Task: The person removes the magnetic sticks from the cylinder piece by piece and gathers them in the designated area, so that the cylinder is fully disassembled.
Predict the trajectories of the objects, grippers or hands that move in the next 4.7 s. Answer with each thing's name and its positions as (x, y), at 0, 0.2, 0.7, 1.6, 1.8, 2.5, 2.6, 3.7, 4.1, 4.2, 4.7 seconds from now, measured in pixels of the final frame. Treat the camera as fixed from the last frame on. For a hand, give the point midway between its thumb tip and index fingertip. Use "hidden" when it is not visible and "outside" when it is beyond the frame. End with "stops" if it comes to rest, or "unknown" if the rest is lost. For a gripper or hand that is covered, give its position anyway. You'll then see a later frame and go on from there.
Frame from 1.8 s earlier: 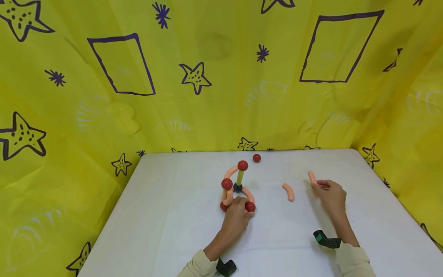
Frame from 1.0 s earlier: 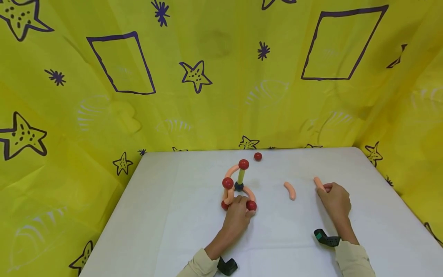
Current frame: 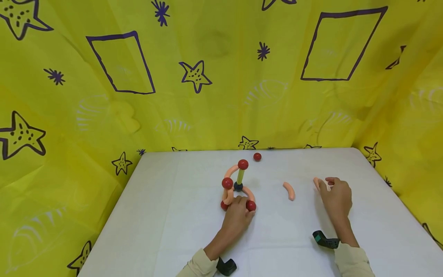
curved peach magnetic stick: (230, 196) (230, 196) (230, 196) hidden hidden (240, 202) (241, 201) (245, 198) (246, 198) (246, 198) (249, 201)
red magnetic ball: (243, 165) (243, 165) (243, 165) (242, 164) (241, 164) (231, 167) (230, 167) (217, 171) stops
red magnetic ball: (227, 183) (227, 183) (227, 183) (227, 184) (227, 184) (231, 191) (232, 192) (235, 190) stops
left hand: (255, 207) (255, 208) (263, 203) (236, 183) (235, 184) (237, 194) (238, 195) (241, 193) stops
right hand: (326, 181) (316, 176) (269, 190) (252, 201) (252, 200) (253, 191) (252, 190) (245, 179) (245, 192) stops

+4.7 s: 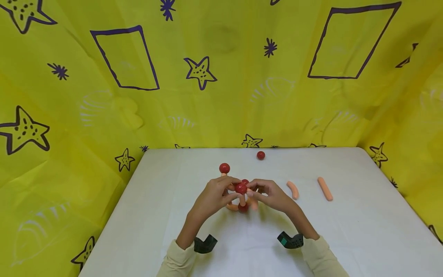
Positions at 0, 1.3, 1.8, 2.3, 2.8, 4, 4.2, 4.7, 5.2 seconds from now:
curved peach magnetic stick: (253, 200) (263, 196) (287, 189) (300, 190) stops
right hand: (250, 193) (259, 187) (284, 179) (299, 181) (303, 184) (248, 185) (245, 187) stops

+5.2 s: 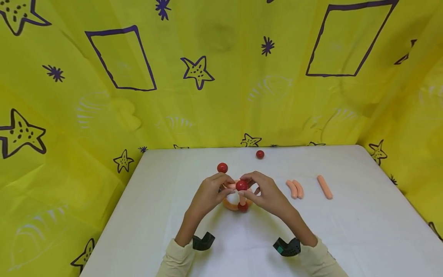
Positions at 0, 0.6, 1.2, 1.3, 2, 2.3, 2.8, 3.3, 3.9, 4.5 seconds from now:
curved peach magnetic stick: (228, 185) (228, 185) (231, 187) (232, 188) (233, 188) (233, 188) (234, 190) (230, 194) hidden hidden
right hand: (243, 188) (243, 202) (248, 206) (249, 205) (251, 183) (250, 183) (250, 182) (249, 182) (247, 182) (249, 174)

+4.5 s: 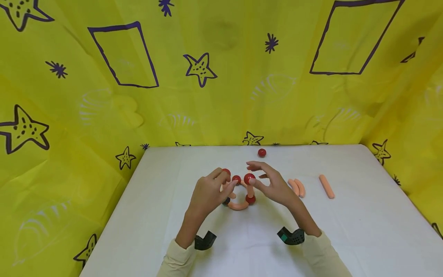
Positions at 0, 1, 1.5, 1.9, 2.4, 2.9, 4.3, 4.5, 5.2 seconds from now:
curved peach magnetic stick: hidden hidden hidden hidden (220, 190) (202, 187) (199, 190) (199, 189) hidden
left hand: (235, 185) (229, 188) (230, 188) (229, 191) (223, 185) (208, 179) (202, 186) (201, 186) (228, 189)
right hand: (251, 172) (228, 174) (228, 174) (228, 174) (227, 175) stops

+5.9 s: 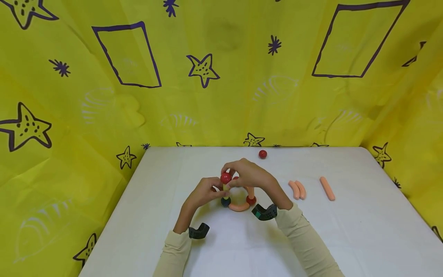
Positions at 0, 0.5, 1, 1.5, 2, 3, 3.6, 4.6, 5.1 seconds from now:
red magnetic ball: (226, 178) (226, 178) (226, 177) (230, 164) (258, 154) (267, 160) stops
left hand: (230, 194) (230, 194) (229, 196) (230, 195) (230, 195) (230, 196) (231, 195) (242, 190) (256, 201)
right hand: (228, 183) (229, 183) (228, 183) (232, 168) (260, 154) (270, 159) (270, 160) (273, 156) (257, 170)

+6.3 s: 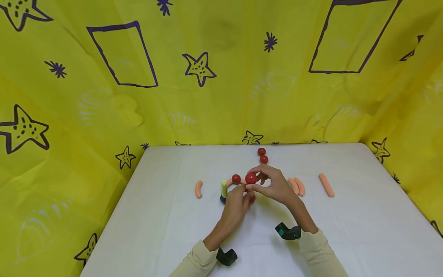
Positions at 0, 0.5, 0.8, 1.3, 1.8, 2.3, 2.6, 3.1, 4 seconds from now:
red magnetic ball: (251, 178) (253, 175) (255, 171) (261, 159) (272, 151) stops
right hand: (252, 182) (254, 177) (257, 172) (263, 158) (274, 151) (274, 152) (274, 152) (276, 152) (275, 147)

